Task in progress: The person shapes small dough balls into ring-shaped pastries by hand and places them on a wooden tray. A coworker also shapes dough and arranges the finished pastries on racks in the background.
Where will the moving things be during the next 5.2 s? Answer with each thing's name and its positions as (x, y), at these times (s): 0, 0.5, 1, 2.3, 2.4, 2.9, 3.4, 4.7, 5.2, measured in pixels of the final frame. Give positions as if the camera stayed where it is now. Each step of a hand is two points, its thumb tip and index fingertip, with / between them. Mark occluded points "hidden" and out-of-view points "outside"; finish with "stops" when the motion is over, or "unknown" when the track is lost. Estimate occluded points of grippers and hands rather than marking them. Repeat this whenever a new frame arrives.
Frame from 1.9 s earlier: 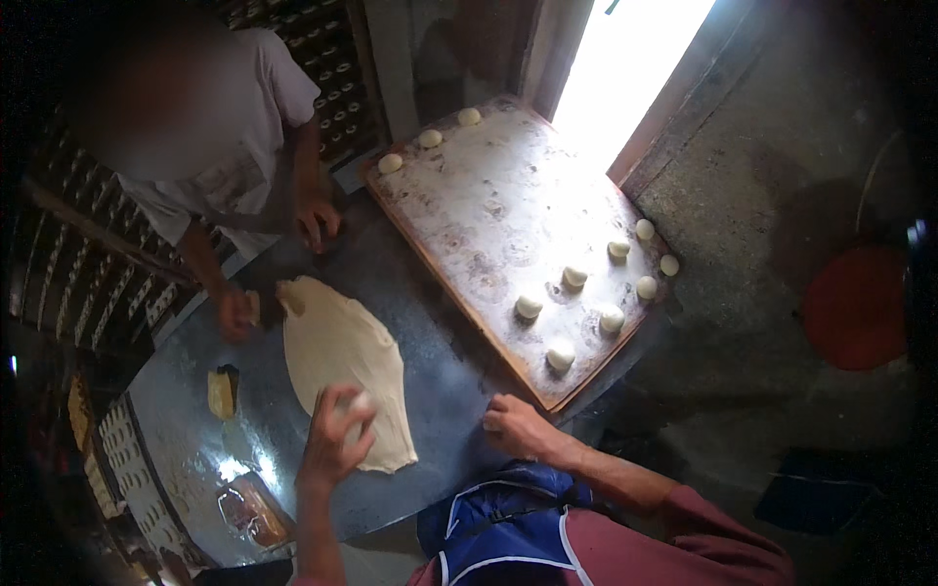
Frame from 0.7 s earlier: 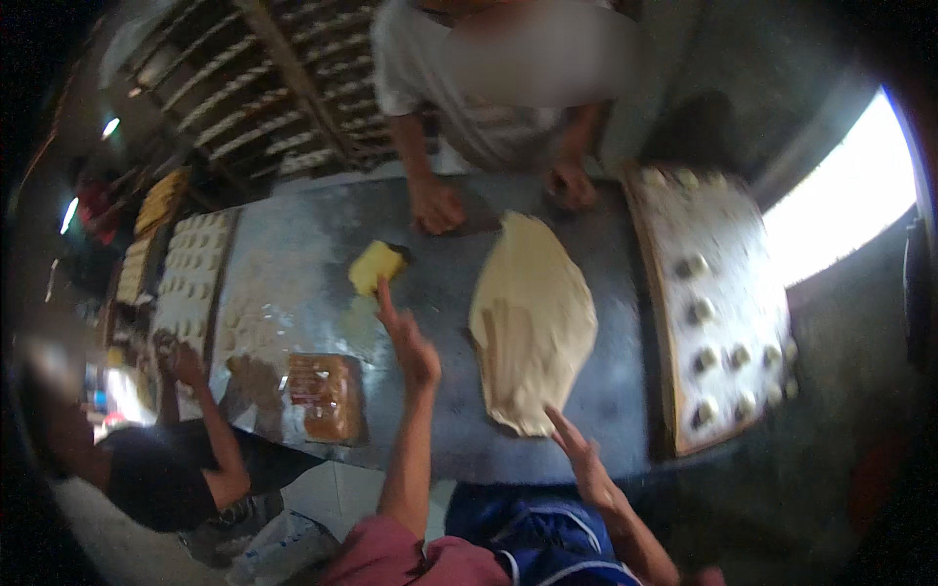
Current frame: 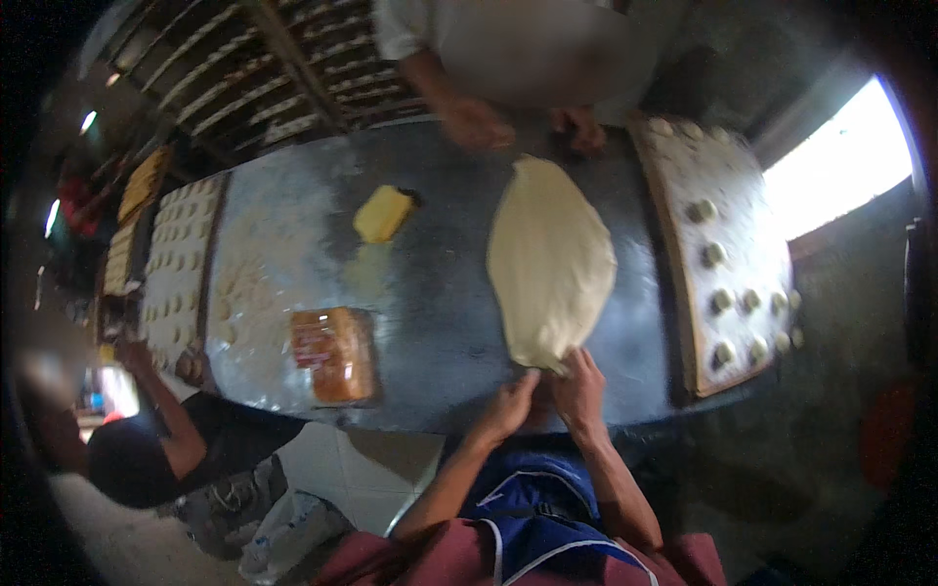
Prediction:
small dough ball: hidden hidden (550, 380) (451, 372) (461, 343) (453, 394) (506, 344) (736, 212) (736, 212)
small dough ball: hidden hidden hidden (627, 375) (598, 344) (609, 393) (618, 394) (745, 258) (745, 258)
left hand: (536, 374)/(541, 391) (555, 377)/(570, 406) (570, 383)/(573, 371) (471, 367)/(457, 363) (475, 330)/(460, 328) (461, 373)/(453, 368) (510, 360)/(530, 342) (547, 380)/(542, 364) (568, 345)/(571, 357)
right hand: (546, 371)/(564, 344) (566, 382)/(558, 399) (548, 377)/(540, 374) (618, 365)/(636, 348) (592, 349)/(611, 334) (609, 382)/(616, 369) (629, 398)/(632, 376) (549, 364)/(530, 377) (563, 447)/(566, 445)

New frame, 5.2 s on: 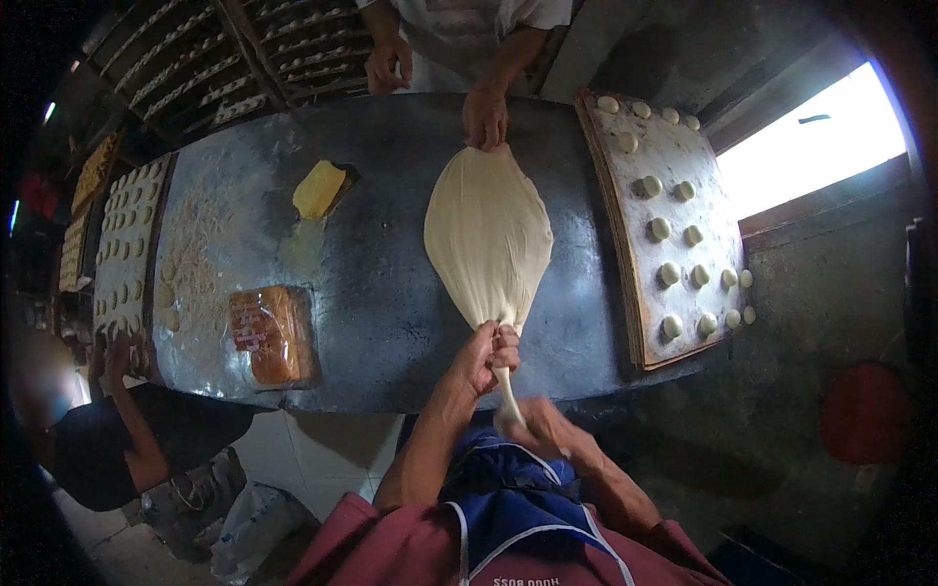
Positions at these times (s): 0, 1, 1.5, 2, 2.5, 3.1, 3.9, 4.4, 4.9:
small dough ball: (693, 234) (693, 234) (693, 234) (693, 234) (693, 234) (693, 234) (530, 370) (559, 326) (633, 324)
small dough ball: hidden (420, 363) (369, 327) (392, 376) (399, 347) (699, 194) stops
small dough ball: (511, 422) (517, 372) (549, 325) (538, 372) (562, 349) (709, 233) stops
left hand: (501, 320)/(504, 332) (438, 352)/(422, 346) (383, 315)/(371, 310) (396, 360)/(385, 356) (405, 363)/(421, 347) (693, 202)/(717, 168) (375, 367)/(359, 330) (361, 357)/(349, 320) (416, 346)/(405, 305)
right hand: (501, 424)/(504, 422) (504, 369)/(520, 350) (542, 333)/(556, 313) (535, 361)/(543, 349) (560, 364)/(563, 345) (697, 243)/(727, 221) (513, 361)/(529, 343) (551, 330)/(559, 321) (613, 324)/(625, 307)

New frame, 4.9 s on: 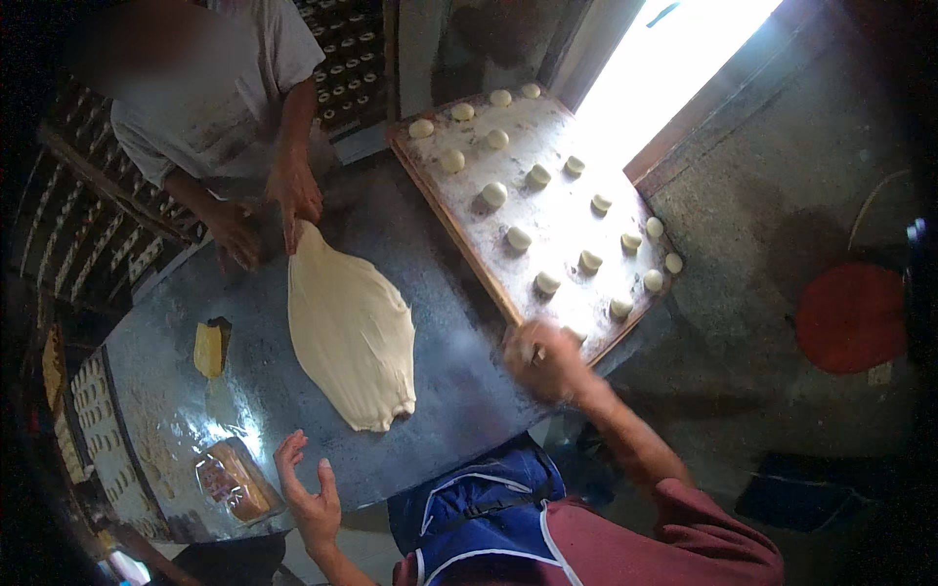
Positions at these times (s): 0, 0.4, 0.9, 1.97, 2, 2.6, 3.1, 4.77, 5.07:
small dough ball: (533, 353) (566, 217) stops
small dough ball: hidden hidden hidden (413, 466) (430, 481) (354, 449) (299, 437) (596, 154) (607, 164)
small dough ball: hidden hidden (418, 420) (354, 440) (353, 444) (459, 422) (467, 368) (655, 207) (634, 196)
left hand: (322, 464)/(297, 436) (364, 483)/(338, 463) (390, 418)/(416, 417) (426, 466)/(425, 471) (429, 484)/(425, 486) (371, 442)/(349, 445) (310, 425)/(297, 431) (584, 174)/(592, 150) (606, 170)/(617, 130)
right hand: (511, 361)/(515, 342) (546, 263)/(602, 223) (416, 441)/(401, 411) (345, 445)/(358, 449) (340, 450)/(356, 452) (446, 434)/(446, 410) (448, 379)/(458, 353) (637, 241)/(644, 222) (635, 197)/(659, 170)

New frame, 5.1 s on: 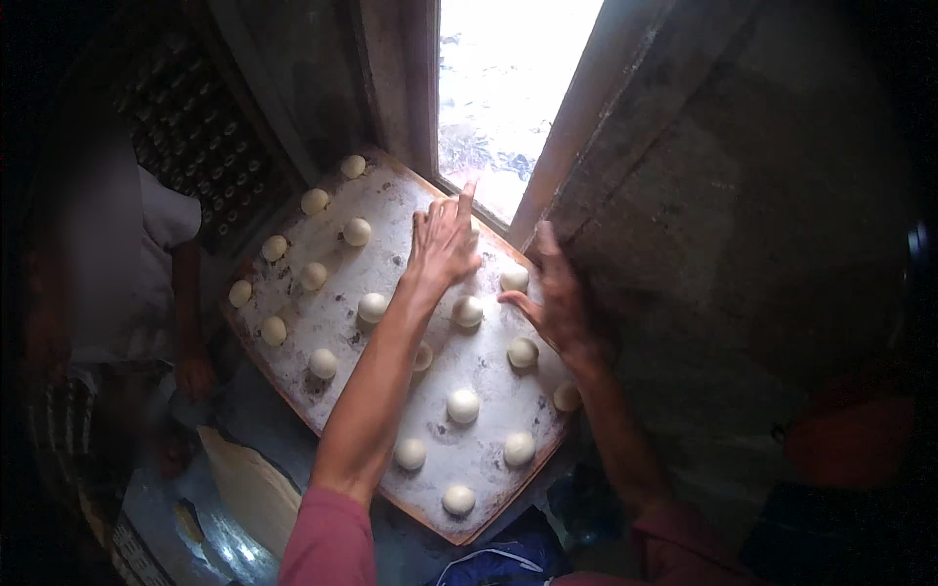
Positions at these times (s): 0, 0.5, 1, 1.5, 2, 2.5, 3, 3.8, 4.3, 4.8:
large dough slab: (252, 486) (252, 486) (274, 506) stops
small dough ball: hidden hidden hidden hidden outside (327, 583) (290, 577) outside (400, 482) (417, 464)
small dough ball: hidden hidden hidden outside (317, 585) (397, 558) (393, 517) (421, 541) (459, 550) (460, 505)
left hand: (470, 246)/(465, 183) (347, 575)/(316, 573) outside (349, 552)/(356, 561) outside (323, 576)/(304, 577) (297, 569)/(287, 573) outside (401, 504)/(375, 471) outside
right hand: (512, 286)/(536, 235) (404, 571)/(382, 551) (327, 566)/(339, 572) outside outside (382, 555)/(381, 541) (384, 539)/(377, 524) (406, 550)/(400, 543) (431, 567)/(448, 544) (352, 559)/(328, 543)

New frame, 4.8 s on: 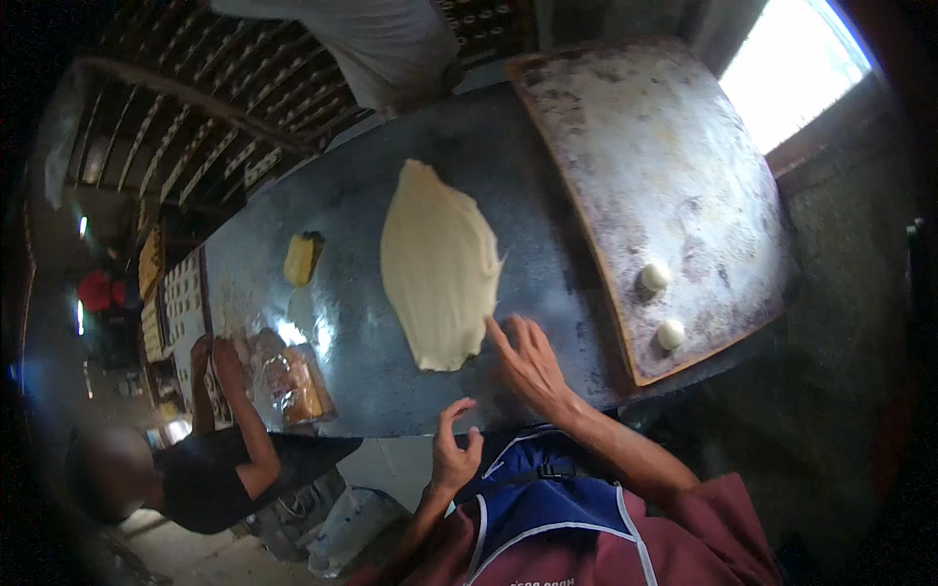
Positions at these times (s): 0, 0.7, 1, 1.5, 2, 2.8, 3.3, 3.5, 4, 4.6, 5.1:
small dough ball: hidden hidden hidden (479, 450) (392, 352) (416, 398) (387, 366) (384, 392) (430, 369) (387, 355) (415, 395)
small dough ball: hidden hidden (516, 479) (413, 393) (511, 356) (548, 387) (529, 343) (580, 349) (567, 369) (556, 361) (540, 373)
left hand: (477, 425)/(467, 398) (459, 364)/(498, 379) (487, 330)/(497, 345) (463, 443)/(466, 441) (408, 349)/(383, 342) (414, 382)/(403, 382) (399, 360)/(386, 361) (398, 382)/(385, 384) (435, 375)/(427, 362) (408, 351)/(384, 348) (411, 376)/(395, 375)
right hand: (497, 358)/(496, 324) (482, 360)/(484, 375) (495, 468)/(498, 458) (393, 393)/(410, 391) (500, 369)/(513, 346) (532, 377)/(538, 362) (526, 347)/(536, 337) (561, 353)/(567, 346) (560, 371)/(561, 359) (534, 362)/(543, 345) (528, 368)/(537, 354)

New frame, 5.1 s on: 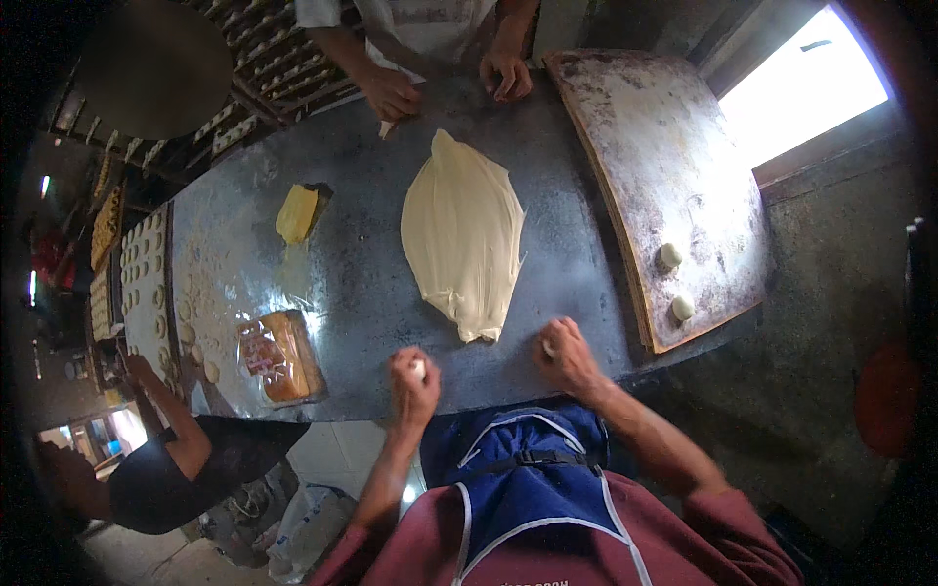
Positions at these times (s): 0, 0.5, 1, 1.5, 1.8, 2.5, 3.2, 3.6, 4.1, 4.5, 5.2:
small dough ball: (418, 368) (372, 354) (599, 274) (708, 248) stops
small dough ball: (550, 347) (572, 308) (616, 346) (719, 301) stops
small dough ball: hidden hidden hidden hidden hidden hidden hidden hidden (529, 380) (438, 333) (559, 304)
left hand: (415, 347)/(400, 344) (382, 351)/(371, 351) (589, 294)/(621, 264) (702, 330)/(710, 272) (396, 252)/(357, 228) (375, 365)/(393, 324) (403, 296)/(416, 309) (485, 349)/(503, 358) (513, 301)/(522, 315) (491, 359)/(481, 359) (401, 325)/(379, 314)
right hand: (541, 341)/(550, 327) (566, 316)/(573, 310) (616, 353)/(630, 325) (697, 316)/(688, 284) (651, 353)/(537, 367) (361, 382)/(369, 310) (475, 332)/(504, 304) (504, 359)/(499, 355) (532, 398)/(541, 398) (419, 330)/(434, 341) (537, 311)/(556, 283)

